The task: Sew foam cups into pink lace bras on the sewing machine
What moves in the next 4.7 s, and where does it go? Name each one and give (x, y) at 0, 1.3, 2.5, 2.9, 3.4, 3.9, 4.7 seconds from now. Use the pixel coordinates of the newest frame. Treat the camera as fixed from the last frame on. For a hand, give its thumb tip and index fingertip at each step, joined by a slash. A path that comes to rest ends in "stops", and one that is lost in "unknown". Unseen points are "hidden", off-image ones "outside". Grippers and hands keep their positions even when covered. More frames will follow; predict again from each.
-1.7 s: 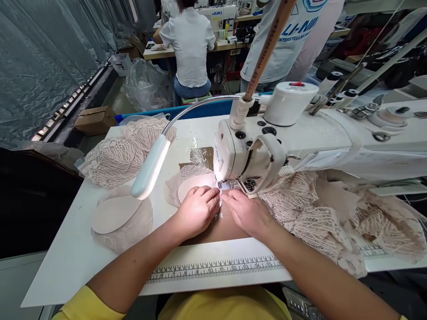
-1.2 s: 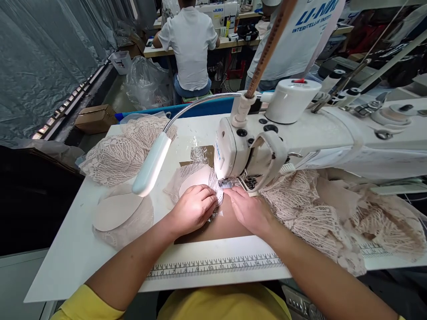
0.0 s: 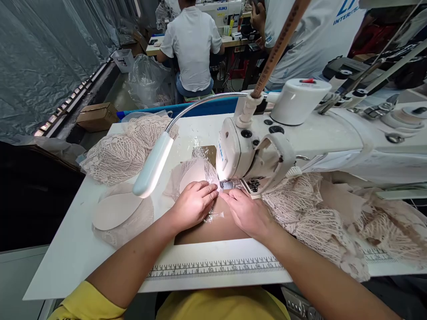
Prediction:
foam cup with pink lace: (193, 178) (175, 168) stops
foam cup with pink lace: (120, 213) (123, 232) (215, 229) (215, 224) (208, 219) (204, 215) (200, 210)
left hand: (215, 200)/(221, 192) (115, 221)/(115, 218) (219, 210)/(222, 197) (220, 209)/(223, 190) (211, 204)/(221, 189) (220, 212)/(223, 201) (215, 207)/(226, 199)
right hand: (233, 201)/(220, 193) (230, 203)/(220, 197) (226, 207)/(221, 197) (227, 204)/(222, 194) (233, 199)/(224, 192) (235, 202)/(223, 200) (236, 197)/(225, 191)

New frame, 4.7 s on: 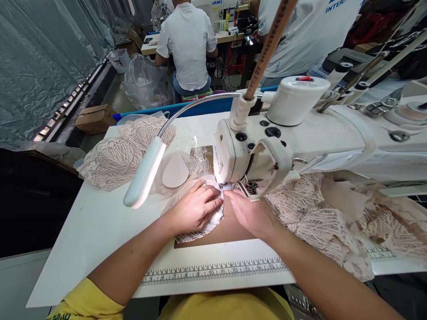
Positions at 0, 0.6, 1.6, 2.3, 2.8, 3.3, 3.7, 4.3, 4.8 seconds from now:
foam cup with pink lace: (199, 212) (199, 210) (198, 197) (199, 193) (196, 193) (197, 191) stops
left hand: (214, 209)/(225, 201) (214, 206)/(223, 195) (215, 202)/(221, 189) (206, 201)/(199, 208) (206, 206)/(212, 208) (217, 210)/(223, 198) (218, 207)/(224, 194) (219, 208)/(224, 194) (214, 208)/(221, 201)
right hand: (235, 198)/(225, 192) (232, 200)/(220, 191) (233, 200)/(220, 193) (231, 210)/(219, 209) (232, 211)/(217, 207) (231, 209)/(219, 205) (230, 207)/(220, 203) (231, 208)/(220, 205) (223, 219)/(218, 215)

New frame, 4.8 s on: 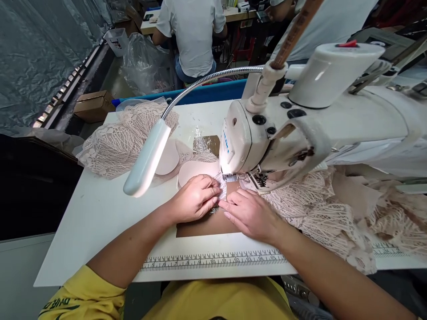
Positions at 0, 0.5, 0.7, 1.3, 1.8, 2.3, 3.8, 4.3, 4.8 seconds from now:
left hand: (218, 200)/(225, 193) (218, 202)/(225, 196) (218, 202)/(223, 197) (215, 201)/(225, 196) (206, 197)/(221, 195) (208, 195)/(223, 187) (210, 188)/(201, 194) unknown
right hand: (226, 211)/(221, 206) (232, 199)/(226, 199) (229, 198)/(225, 198) (231, 198)/(226, 201) (236, 204)/(230, 206) (233, 203)/(230, 208) stops

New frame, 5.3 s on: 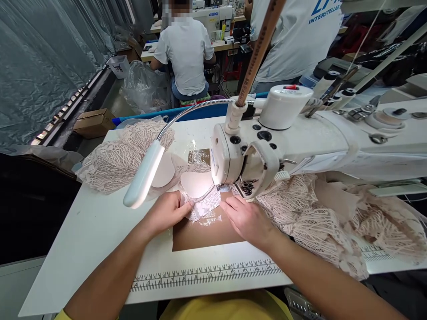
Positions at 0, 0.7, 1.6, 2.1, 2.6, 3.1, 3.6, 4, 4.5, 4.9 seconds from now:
foam cup with pink lace: (199, 190) (197, 186) (193, 181) (193, 201) (193, 201) (191, 197) (191, 191) (190, 189) (184, 183) (177, 185)
left hand: (194, 203)/(179, 213) (212, 207)/(220, 199) (210, 201)/(207, 191) (211, 210)/(218, 201) (211, 213)/(222, 202) (211, 210)/(221, 199) (212, 207)/(220, 194) (209, 205)/(220, 194) (206, 194)/(212, 184) (203, 194)/(206, 183)
right hand: (232, 206)/(220, 204) (230, 204)/(220, 199) (231, 202)/(219, 195) (232, 200)/(223, 195) (231, 202)/(220, 195) (231, 211)/(222, 211) (229, 208)/(221, 205) (230, 207)/(219, 202) (229, 204)/(216, 197) (255, 227)/(249, 231)

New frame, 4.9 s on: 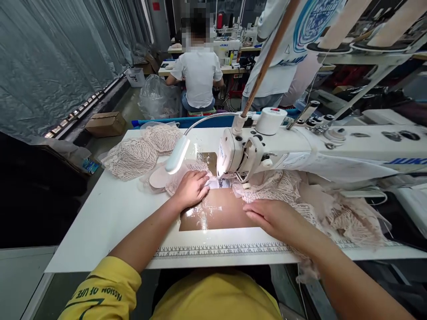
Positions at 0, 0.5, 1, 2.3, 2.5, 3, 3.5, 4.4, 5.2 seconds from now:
foam cup with pink lace: (187, 178) (199, 206) (199, 206) (193, 209) (196, 214) (197, 216) (201, 223) (202, 218) (210, 228)
small dark thread snips: hidden hidden hidden (238, 200) (235, 200) (234, 202) (236, 202) (263, 224) hidden
left hand: (208, 187)/(211, 179) (212, 234)/(223, 235) (225, 245)/(233, 226) (195, 186)/(191, 191) (197, 190)/(192, 194) (192, 192)/(186, 196) (222, 206)/(222, 204) (197, 201)/(195, 193) (218, 206)/(214, 206)
right hand: (250, 211)/(245, 216) (268, 223)/(252, 213) (269, 227)/(259, 223) (230, 204)/(230, 208) (224, 203)/(223, 201) (226, 203)/(233, 211) (224, 205)/(221, 198) (251, 229)/(249, 232) (228, 194)/(221, 196)

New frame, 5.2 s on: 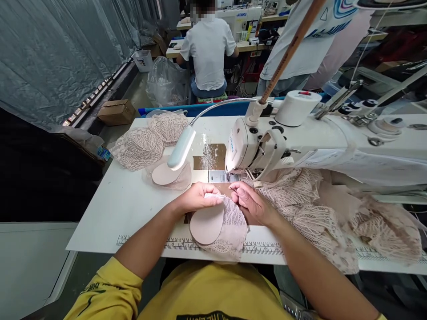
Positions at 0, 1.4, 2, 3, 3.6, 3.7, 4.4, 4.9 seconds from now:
foam cup with pink lace: (215, 224) (222, 219) (219, 211) (208, 189) (208, 185) (208, 184) (213, 221) (212, 217)
left hand: (225, 202)/(220, 201) (220, 199)/(214, 201) (222, 188)/(224, 186) (217, 189)/(225, 178) (219, 185)/(228, 181) (218, 184)/(227, 179) (216, 223)/(224, 203) (198, 188)/(197, 183)
right hand: (236, 190)/(228, 191) (232, 195)/(236, 198) (239, 197)/(229, 188) (237, 198)/(228, 186) (237, 198)/(228, 187) (236, 197)/(228, 187) (230, 195)/(224, 185) (230, 200)/(222, 187)

